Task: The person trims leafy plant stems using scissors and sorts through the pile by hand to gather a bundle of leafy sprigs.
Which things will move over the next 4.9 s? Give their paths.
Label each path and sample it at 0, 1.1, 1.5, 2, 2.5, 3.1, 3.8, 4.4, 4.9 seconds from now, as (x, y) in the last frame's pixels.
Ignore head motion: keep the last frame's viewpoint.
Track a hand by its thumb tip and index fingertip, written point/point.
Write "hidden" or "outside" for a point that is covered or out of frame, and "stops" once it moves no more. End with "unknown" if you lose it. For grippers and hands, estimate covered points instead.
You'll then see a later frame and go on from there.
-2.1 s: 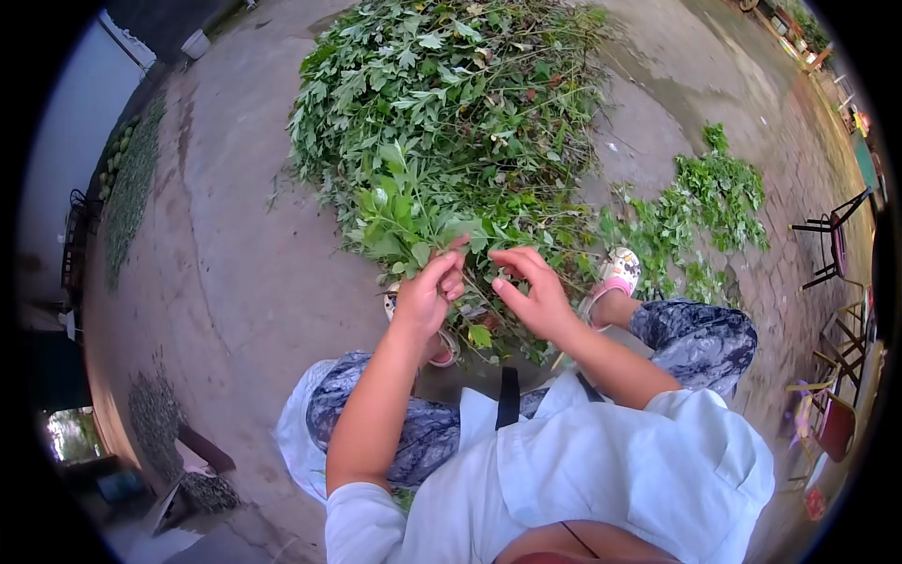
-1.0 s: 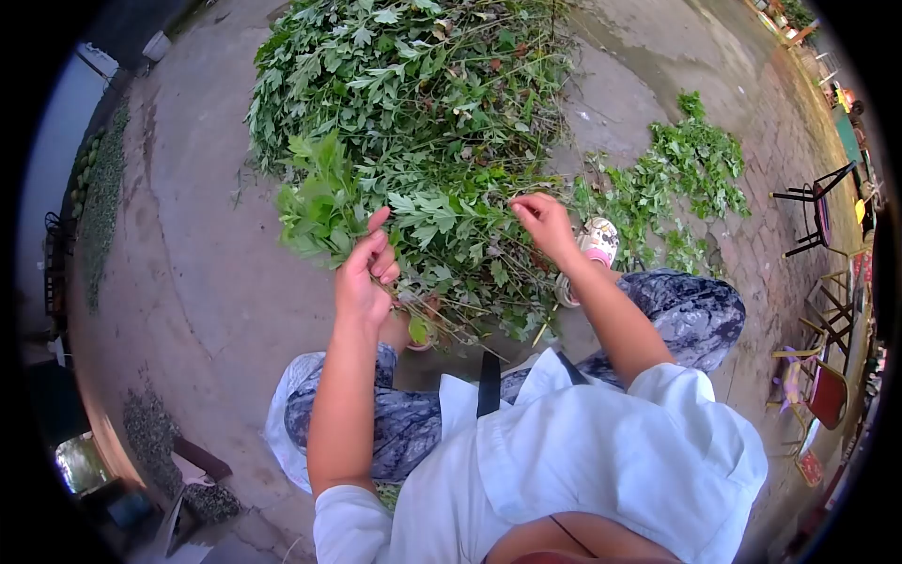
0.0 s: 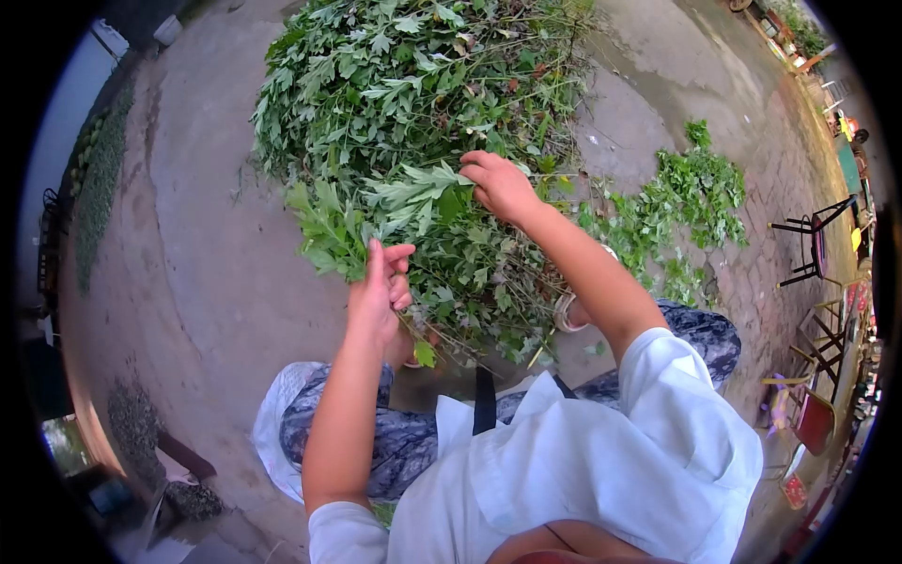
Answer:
bundle of leafy green sprigs: (338, 240) (364, 226) (377, 224) (440, 216) (449, 233) (433, 217) (406, 225) (383, 227) (348, 225)
leafy green sprig: (430, 189) (445, 245) hidden hidden hidden hidden hidden hidden hidden
left hand: (370, 241)/(410, 251) (420, 224)/(448, 260) (406, 212)/(434, 243) (477, 239)/(493, 237) (489, 254)/(503, 259) (469, 244)/(481, 257) (435, 251)/(448, 264) (413, 257)/(426, 269) (377, 250)/(392, 245)
right hand: (476, 187)/(466, 176) (530, 251)/(526, 239) (590, 219)/(595, 162) (530, 259)/(524, 240) (612, 261)/(582, 288) (570, 327)/(559, 330) (562, 357)/(532, 346) (592, 324)/(597, 314) (496, 239)/(495, 231)

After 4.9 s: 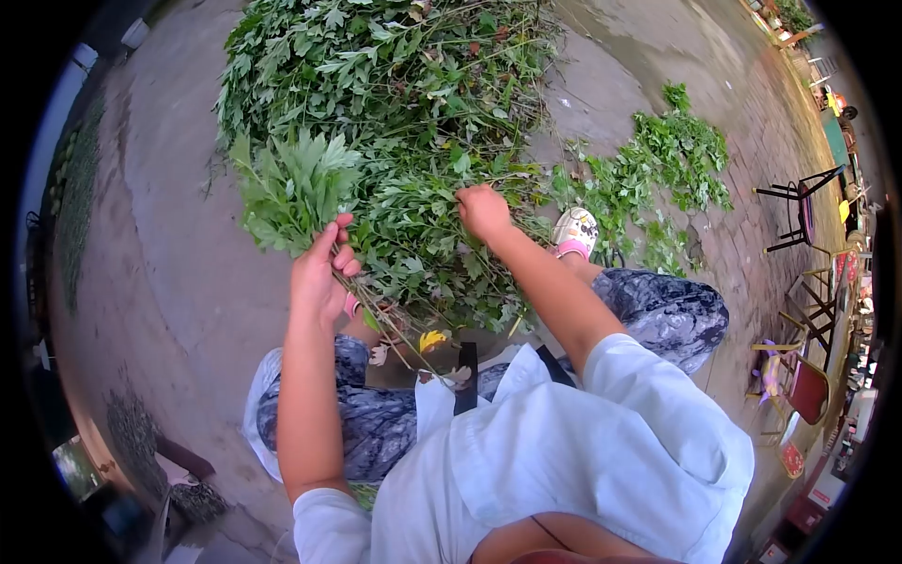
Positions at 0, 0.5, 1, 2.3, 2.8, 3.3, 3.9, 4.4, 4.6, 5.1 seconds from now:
bundle of leafy green sprigs: (300, 200) (287, 215) (294, 211) (302, 212) (304, 210) (317, 204) (336, 206) (333, 197) (337, 191) (415, 168)
leafy green sprig: hidden hidden hidden hidden (451, 118) (441, 140) (392, 195) hidden hidden hidden
left hand: (331, 223)/(347, 217) (317, 225)/(342, 223) (327, 218)/(359, 220) (334, 218)/(364, 224) (337, 219)/(368, 223) (350, 217)/(380, 221) (377, 206)/(410, 222) (375, 206)/(391, 230) (376, 197)/(386, 224) (444, 189)/(453, 215)
right hand: (462, 206)/(461, 197) (488, 199)/(486, 193) (480, 232)/(471, 202) (442, 203)/(441, 177) (463, 141)/(471, 135) (462, 159)/(459, 146) (434, 240)/(429, 224) (467, 237)/(459, 198) (503, 192)/(477, 192) (504, 268)/(480, 271)

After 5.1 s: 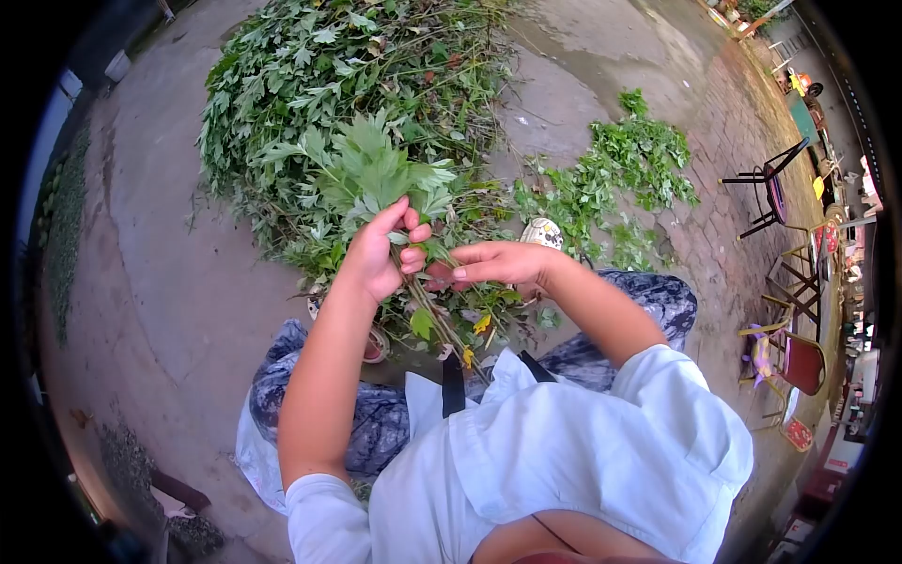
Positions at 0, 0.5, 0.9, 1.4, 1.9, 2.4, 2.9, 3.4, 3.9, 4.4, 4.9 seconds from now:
bundle of leafy green sprigs: (374, 183) (383, 187) (337, 189) (301, 203) (268, 217) (268, 220) (259, 223) (264, 221) (272, 218) (264, 228) (268, 230)
left hand: (398, 199)/(407, 220) (432, 215)/(433, 222) (386, 203)/(401, 214) (340, 221)/(350, 232) (311, 231)/(314, 225) (313, 236)/(317, 230) (304, 237)/(310, 230) (308, 239)/(313, 232) (315, 236)/(320, 231) (304, 244)/(311, 238) (307, 244)/(315, 237)
right hand: (456, 263)/(437, 270) (425, 234)/(430, 252) (443, 272)/(432, 246) (553, 217)/(550, 194) (424, 251)/(419, 246) (430, 250)/(429, 215) (454, 206)/(453, 195) (474, 215)/(473, 214) (439, 247)/(442, 243) (440, 227)/(437, 228) (444, 273)/(440, 268)

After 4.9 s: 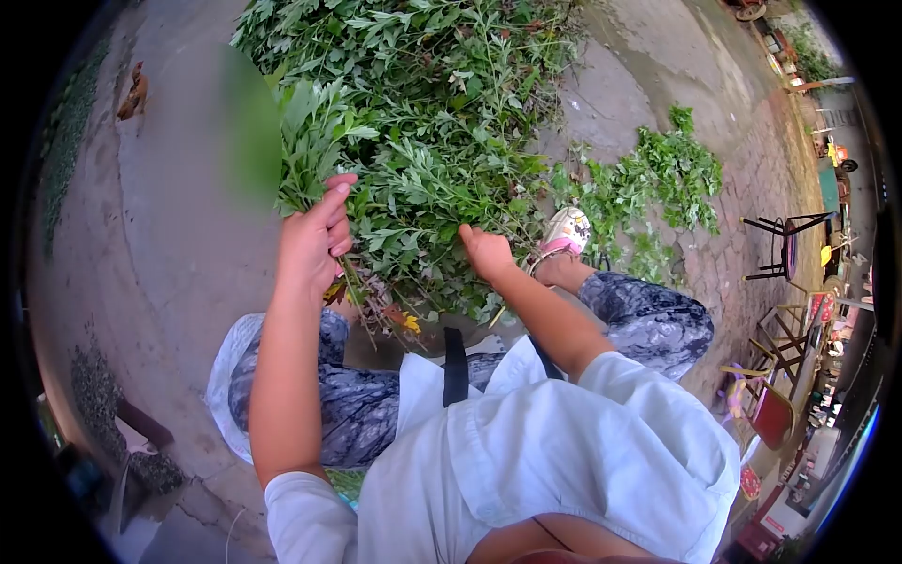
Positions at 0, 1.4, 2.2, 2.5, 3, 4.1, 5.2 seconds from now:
bundle of leafy green sprigs: (296, 159) (254, 178) (218, 203) (222, 220) (201, 251) (196, 272) (303, 166)
thin grassy stem: hidden (451, 156) (421, 114) outside (440, 37) hidden hidden
left hand: (343, 186)/(353, 179) (301, 199)/(309, 193) (266, 216)/(275, 206) (265, 226)/(273, 218) (243, 246)/(251, 237) (234, 262)/(246, 253) (351, 185)/(368, 187)
right hand: (473, 244)/(470, 238) (432, 146)/(422, 164) (414, 68)/(423, 85) outside outside (225, 491)/(231, 481) (512, 164)/(513, 167)

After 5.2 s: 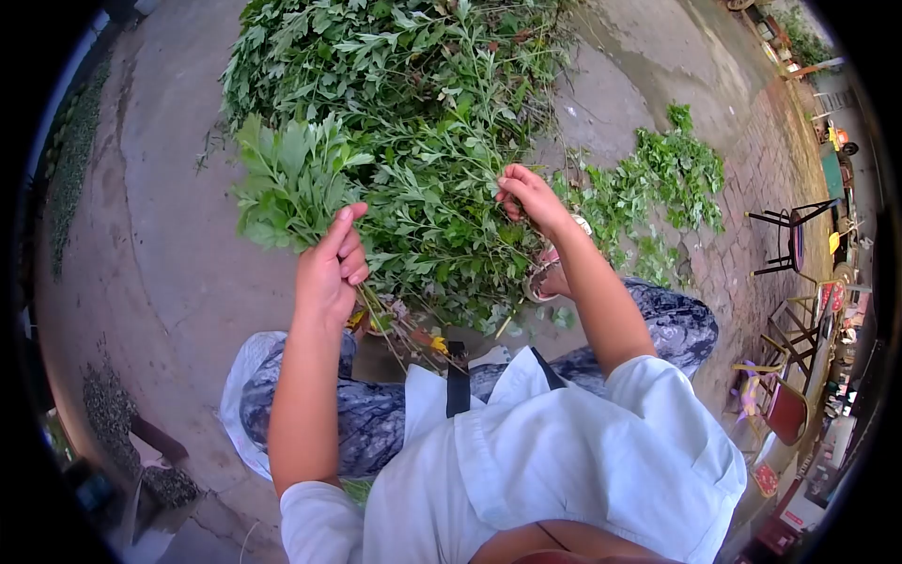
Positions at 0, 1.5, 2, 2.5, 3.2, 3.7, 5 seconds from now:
bundle of leafy green sprigs: (299, 195) (315, 190) (332, 185) (388, 190) (343, 189) (349, 179) (360, 188)
leafy green sprig: hidden (509, 202) (507, 201) (439, 211) (392, 232) (407, 235) hidden
left hand: (345, 211)/(362, 211) (360, 214)/(371, 212) (373, 212)/(385, 214) (430, 217)/(452, 233) (378, 207)/(391, 225) (384, 200)/(391, 221) (397, 212)/(411, 212)
right hand: (503, 178)/(504, 182) (521, 226)/(517, 224) (517, 227)/(525, 226) (450, 254)/(444, 250) (460, 290)/(462, 298) (551, 244)/(553, 236) (425, 244)/(416, 216)

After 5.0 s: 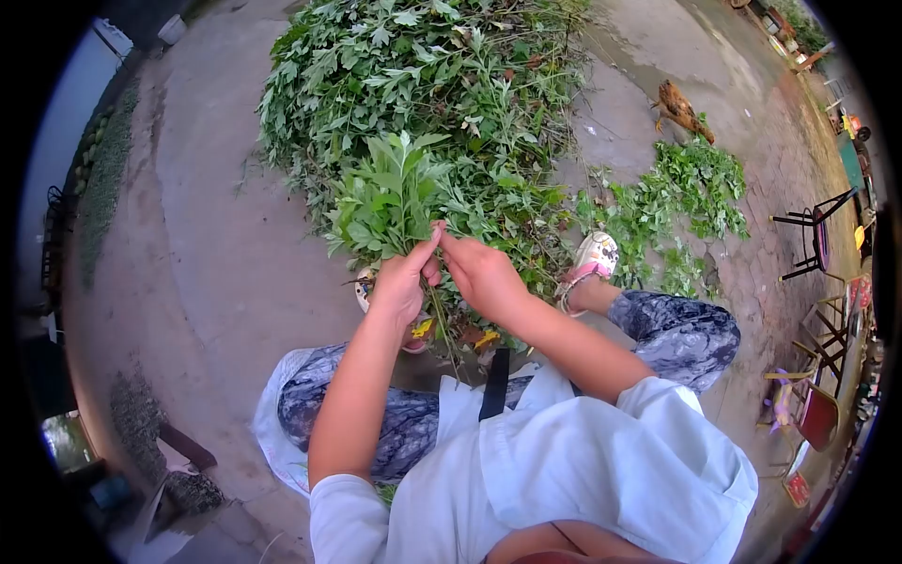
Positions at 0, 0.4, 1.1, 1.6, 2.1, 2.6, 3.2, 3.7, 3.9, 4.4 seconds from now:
bundle of leafy green sprigs: (395, 209) (396, 213) (409, 217) (350, 204) (350, 207) (348, 210) (352, 210) (374, 213) (387, 207) (359, 204)
leafy green sprig: hidden hidden hidden hidden hidden hidden (464, 225) (462, 206) (436, 222) (417, 242)
left hand: (428, 229)/(440, 230) (429, 232)/(447, 227) (435, 238)/(456, 249) (382, 223)/(391, 222) (391, 232)/(399, 226) (389, 235)/(398, 227) (394, 235)/(401, 231) (411, 235)/(427, 236) (420, 228)/(444, 233) (382, 221)/(394, 237)
right hand: (454, 258)/(445, 233) (438, 256)/(443, 246) (455, 273)/(444, 262) (503, 240)/(504, 233) (499, 254)/(503, 249) (510, 224)/(505, 224) (473, 253)/(489, 255) (472, 244)/(466, 246) (447, 262)/(439, 263) (484, 291)/(489, 282)

